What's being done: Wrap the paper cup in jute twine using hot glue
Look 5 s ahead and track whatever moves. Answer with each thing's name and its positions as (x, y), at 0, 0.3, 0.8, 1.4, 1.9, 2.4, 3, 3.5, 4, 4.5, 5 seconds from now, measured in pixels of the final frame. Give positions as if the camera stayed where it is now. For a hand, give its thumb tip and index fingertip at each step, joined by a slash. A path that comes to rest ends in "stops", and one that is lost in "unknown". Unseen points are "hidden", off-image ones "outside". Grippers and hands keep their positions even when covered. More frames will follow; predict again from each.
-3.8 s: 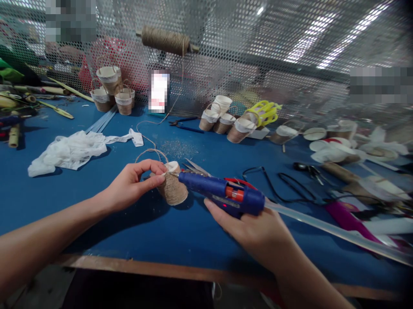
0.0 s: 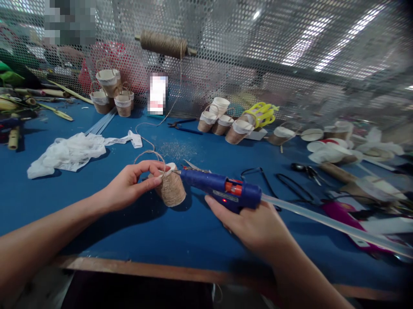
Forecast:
blue hot glue gun: (225, 189) (219, 195) (225, 185) (219, 194) (224, 183) (223, 189) (226, 187) (225, 188) (225, 183) (221, 167) (214, 150)
right hand: (218, 192)/(208, 198) (220, 206)/(202, 206) (217, 197)/(205, 201) (207, 203)/(197, 202) (210, 191)/(226, 215) (209, 199)/(208, 212) (210, 193)/(216, 211) (208, 195)/(213, 209) (208, 194)/(228, 216) (209, 178)/(213, 182) (210, 151)/(211, 150)

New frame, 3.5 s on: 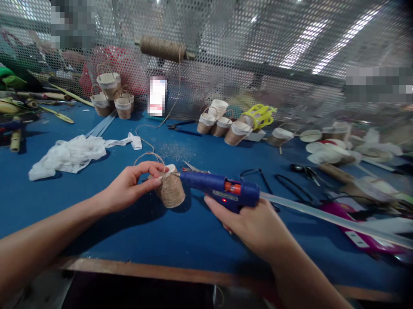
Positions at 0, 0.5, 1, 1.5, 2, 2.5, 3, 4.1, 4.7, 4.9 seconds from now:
twine-wrapped paper cup: (170, 187) (170, 188) (170, 188) (169, 195) (169, 201) (168, 205) (168, 213) (168, 210) (164, 213) (165, 208)
blue hot glue gun: (224, 189) (224, 184) (220, 168) (213, 152) (212, 160) stops
jute twine strand: (150, 154) (150, 154) (150, 154) (153, 158) (151, 162) (174, 171) (175, 178) (162, 167) stops
left hand: (161, 180)/(157, 185) (160, 180)/(155, 184) (160, 180)/(157, 184) (162, 186)/(158, 192) (164, 193)/(159, 199) (162, 190)/(158, 194) (164, 194)/(160, 200) (165, 204)/(168, 192) (171, 199)/(167, 205) (168, 197)/(160, 201)
right hand: (207, 196)/(212, 210) (207, 195)/(227, 217) (207, 179)/(212, 183) (210, 152)/(210, 152) (167, 158)/(158, 165) (185, 185)/(194, 193) (187, 190)/(190, 190) (185, 196)/(182, 200) (177, 200)/(173, 203) (187, 189)/(177, 182)

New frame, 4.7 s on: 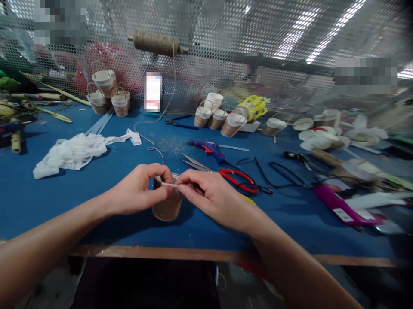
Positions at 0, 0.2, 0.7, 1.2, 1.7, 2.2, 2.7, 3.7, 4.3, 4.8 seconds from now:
twine-wrapped paper cup: (167, 200) (168, 195) (171, 203) (174, 191) (171, 181) (170, 180) stops
blue hot glue gun: (210, 149) (210, 149) (210, 149) (210, 149) (208, 148) (219, 135) (221, 164) (214, 176) (218, 173) (214, 177)
jute twine strand: (162, 158) (163, 158) (162, 132) (150, 155) (151, 156) (152, 154) (152, 150) stops
left hand: (173, 187)/(169, 192) (170, 184)/(163, 190) (171, 191)/(167, 195) (169, 181)/(166, 184) (164, 177)/(159, 181) (163, 172)/(158, 177) (163, 169)/(156, 171) stops
right hand: (178, 187)/(175, 191) (187, 176)/(178, 171) (178, 153)/(167, 157) (193, 140)/(192, 139) (208, 151)/(211, 150) (214, 153)/(216, 151) (203, 179)/(208, 185) (204, 190)/(202, 188) (204, 184)/(202, 183) (204, 190)/(198, 189)

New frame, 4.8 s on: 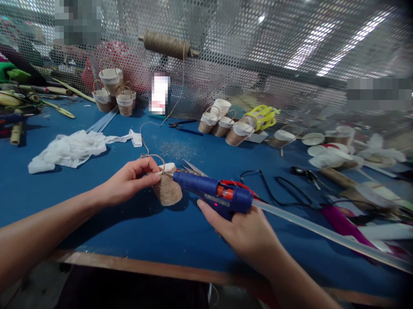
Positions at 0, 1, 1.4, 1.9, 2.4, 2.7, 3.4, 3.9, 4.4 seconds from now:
blue hot glue gun: (216, 192) (223, 183) (223, 182) (218, 190) (224, 185) (224, 182) (224, 179) (228, 178) (228, 180)
right hand: (204, 202)/(197, 200) (206, 193)/(215, 208) (206, 192)/(219, 210) (200, 199)/(199, 201) (205, 195)/(210, 206) (206, 191)/(225, 211) (208, 190)/(213, 203) (209, 190)/(207, 199) (207, 194)/(208, 205)

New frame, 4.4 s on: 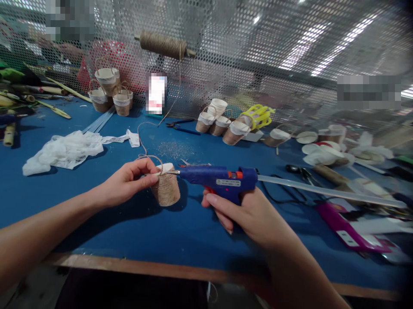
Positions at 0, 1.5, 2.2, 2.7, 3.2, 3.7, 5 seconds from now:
twine-wrapped paper cup: (166, 185) (166, 186) (165, 186) (164, 189) (162, 195) (162, 198) (168, 213)
blue hot glue gun: (225, 179) (222, 182) (219, 167) (208, 152) (201, 155) stops
jute twine strand: (152, 155) (152, 156) (151, 156) (153, 156) (155, 159) (169, 146) (182, 158)
left hand: (160, 177)/(152, 180) (160, 177)/(152, 180) (158, 177)/(151, 180) (157, 178)/(151, 180) (159, 183)/(152, 185) (159, 183)/(151, 185) (155, 189)/(152, 192)
right hand: (205, 193)/(205, 204) (204, 192)/(204, 202) (206, 178)/(208, 187) (201, 153)/(202, 158) (183, 148)/(182, 158) (183, 163)/(186, 167) (187, 180)/(194, 184)

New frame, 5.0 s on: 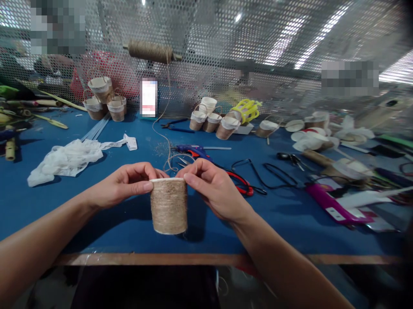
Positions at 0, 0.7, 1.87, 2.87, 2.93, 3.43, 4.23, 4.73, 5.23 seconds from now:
twine-wrapped paper cup: (169, 205) (165, 200) (165, 201) (121, 146) (119, 142) (148, 177) (150, 180) (151, 179) (158, 181)
jute twine strand: (177, 155) (167, 159) (163, 165) (145, 127) (144, 124) (145, 154) stops
left hand: (155, 185)/(153, 188) (170, 196)/(164, 196) (165, 189)/(160, 196) unknown
right hand: (184, 174)/(191, 178) (174, 182)/(178, 186) (170, 188)/(173, 185) (207, 151)/(205, 146) unknown

